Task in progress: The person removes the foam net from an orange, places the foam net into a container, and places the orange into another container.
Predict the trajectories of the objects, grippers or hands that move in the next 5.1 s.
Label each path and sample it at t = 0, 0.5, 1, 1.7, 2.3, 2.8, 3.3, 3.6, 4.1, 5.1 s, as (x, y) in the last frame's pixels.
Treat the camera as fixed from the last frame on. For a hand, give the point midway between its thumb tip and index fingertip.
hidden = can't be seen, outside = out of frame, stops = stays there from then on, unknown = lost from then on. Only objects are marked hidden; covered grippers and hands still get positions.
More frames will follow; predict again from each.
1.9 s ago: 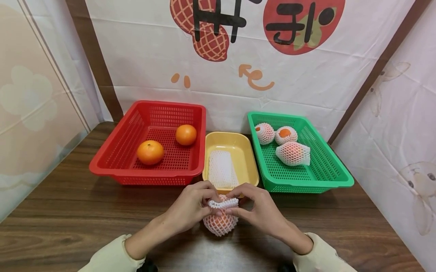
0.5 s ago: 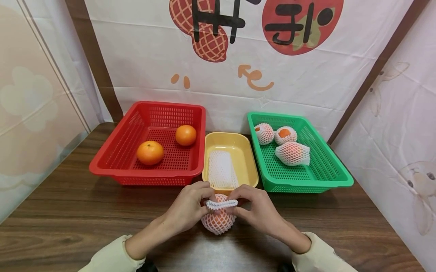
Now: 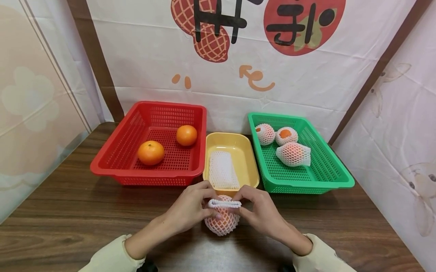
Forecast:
left hand: (211, 211) (209, 209) (214, 209) (210, 211) (213, 207) (211, 207) (205, 202) (212, 204) (212, 208) (214, 208)

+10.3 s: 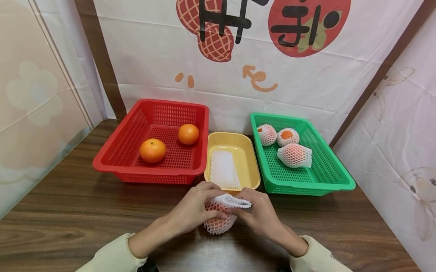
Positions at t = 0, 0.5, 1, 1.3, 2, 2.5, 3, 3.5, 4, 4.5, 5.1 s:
left hand: (219, 209) (215, 211) (214, 202) (214, 204) (213, 207) (214, 203) (216, 209) (216, 208) (215, 206) (217, 210) (215, 205)

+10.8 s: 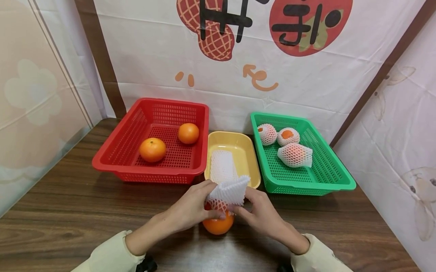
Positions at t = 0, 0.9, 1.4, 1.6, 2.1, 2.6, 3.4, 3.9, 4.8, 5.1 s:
orange: (218, 219) (221, 222) (222, 223) (221, 222) (219, 213) (205, 172) (181, 137) (180, 149) stops
white foam net: (228, 194) (245, 161) (235, 156) (234, 155) (238, 158) stops
left hand: (216, 206) (219, 216) (219, 219) (219, 218) (217, 209) (201, 170) (174, 134) (174, 144) stops
right hand: (219, 201) (237, 176) (233, 163) (229, 161) (237, 158) (264, 154) (281, 146) (288, 146) (289, 153) (289, 152)

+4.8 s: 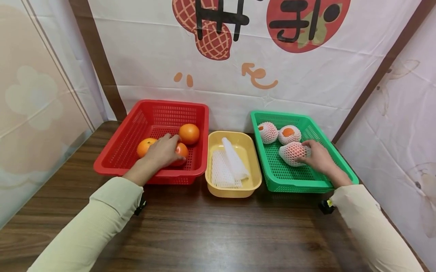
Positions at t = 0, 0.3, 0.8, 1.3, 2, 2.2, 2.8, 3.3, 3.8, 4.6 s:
orange in foam net: (295, 154) (295, 154) (296, 156) (299, 146) (261, 163) (251, 175) (230, 202) (225, 215) (224, 219) (226, 215)
left hand: (174, 149) (174, 147) (171, 143) (170, 132) (213, 161) (219, 169) (218, 191) (217, 204) (216, 208) (219, 208)
right hand: (290, 151) (290, 151) (289, 153) (294, 141) (262, 160) (252, 170) (233, 199) (226, 209) (222, 209) (227, 206)

